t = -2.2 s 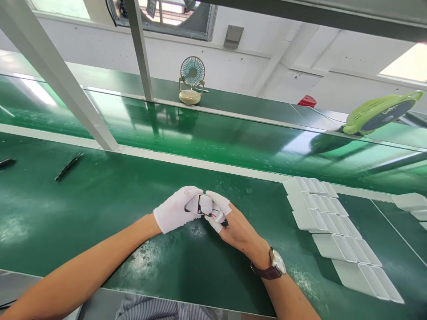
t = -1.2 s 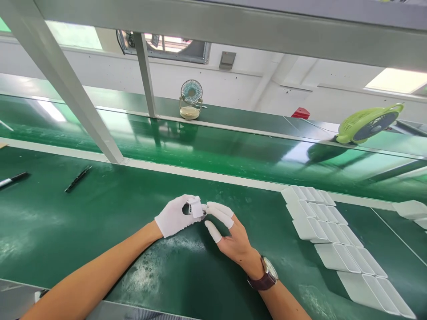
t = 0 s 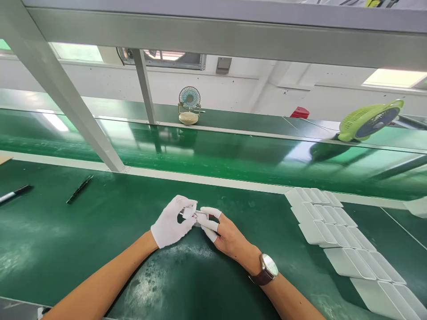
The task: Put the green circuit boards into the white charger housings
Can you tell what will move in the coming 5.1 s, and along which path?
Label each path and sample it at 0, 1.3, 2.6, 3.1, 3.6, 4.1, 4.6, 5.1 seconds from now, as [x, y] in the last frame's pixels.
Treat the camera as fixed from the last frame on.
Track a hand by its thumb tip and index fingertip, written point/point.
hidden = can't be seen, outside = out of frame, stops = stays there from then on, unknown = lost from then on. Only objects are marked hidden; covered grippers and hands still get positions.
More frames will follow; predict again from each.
left hand: [191, 214]/[197, 203] [190, 214]/[196, 201] [195, 217]/[197, 202] [194, 217]/[196, 202] [194, 218]/[196, 201] [202, 229]/[201, 201] stops
right hand: [206, 226]/[195, 217] [201, 222]/[194, 209] [204, 221]/[195, 207] [205, 222]/[194, 210] [205, 221]/[200, 211] [210, 215]/[204, 211] [204, 215]/[193, 221] [205, 216]/[193, 217]

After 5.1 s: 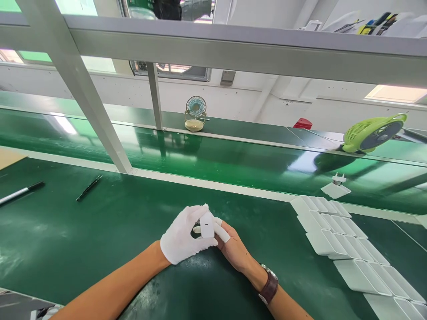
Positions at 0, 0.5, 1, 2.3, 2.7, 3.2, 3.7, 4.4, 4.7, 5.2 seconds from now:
left hand: [209, 235]/[208, 207] [197, 219]/[206, 211] [202, 224]/[206, 211] [202, 223]/[203, 214] [199, 226]/[200, 218] [210, 231]/[212, 211] [214, 240]/[211, 209] [211, 237]/[211, 209] [202, 227]/[211, 210] [201, 228]/[209, 216]
right hand: [211, 219]/[199, 221] [210, 222]/[202, 223] [210, 223]/[200, 218] [215, 229]/[208, 220] [214, 228]/[205, 219] [218, 218]/[210, 218] [214, 218]/[205, 221] [216, 217]/[205, 220] [216, 217]/[208, 220] [214, 218]/[209, 221]

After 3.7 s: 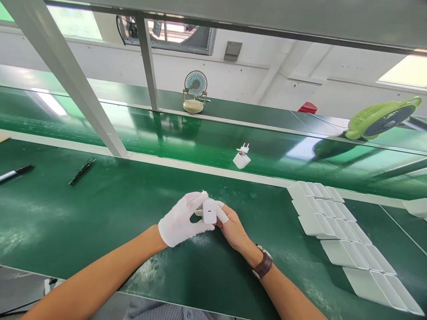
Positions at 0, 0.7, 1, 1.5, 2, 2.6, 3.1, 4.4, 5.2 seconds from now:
white charger housing with plug and circuit board: [209, 211] [209, 210] [207, 210] [205, 211] [204, 213] [209, 217] [208, 217] [202, 205] [206, 201]
left hand: [210, 223]/[209, 193] [208, 220]/[209, 194] [199, 210]/[209, 195] [198, 212]/[206, 200] [196, 212]/[203, 204] [197, 209]/[210, 201] [200, 209]/[211, 203] [195, 204]/[199, 190] [202, 216]/[201, 185]
right hand: [212, 202]/[202, 205] [214, 201]/[202, 204] [213, 202]/[205, 204] [211, 202]/[206, 205] [209, 203]/[203, 203] [210, 203]/[205, 209] [210, 203]/[203, 210] [210, 212]/[204, 206] [214, 204]/[211, 198]

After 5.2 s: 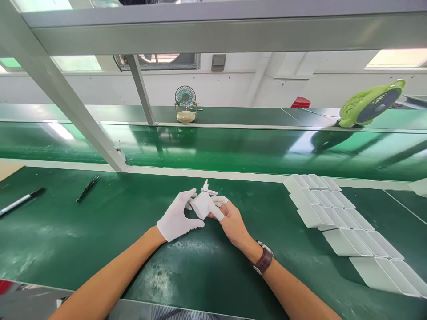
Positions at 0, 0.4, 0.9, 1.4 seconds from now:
white charger housing with plug and circuit board: [202, 204] [202, 209] [202, 211] [203, 213]
left hand: [200, 219]/[196, 189] [201, 216]/[200, 195] stops

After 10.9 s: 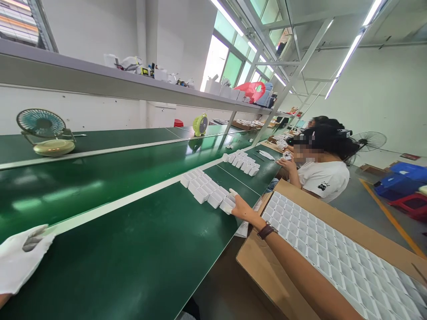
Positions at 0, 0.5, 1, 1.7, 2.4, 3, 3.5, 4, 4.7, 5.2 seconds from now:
empty white charger housing: [228, 205] [227, 205] [215, 202] [105, 242] [95, 238] [99, 243] [103, 242] [99, 248] [88, 255] [89, 251]
right hand: [226, 208]/[227, 188] [228, 204]/[226, 194] [221, 205]/[217, 205] [120, 235]/[109, 232] [122, 225]/[109, 226] [122, 224]/[111, 226] [126, 227]/[111, 230] [126, 226]/[111, 227] [122, 232]/[117, 229] [123, 234]/[118, 229]

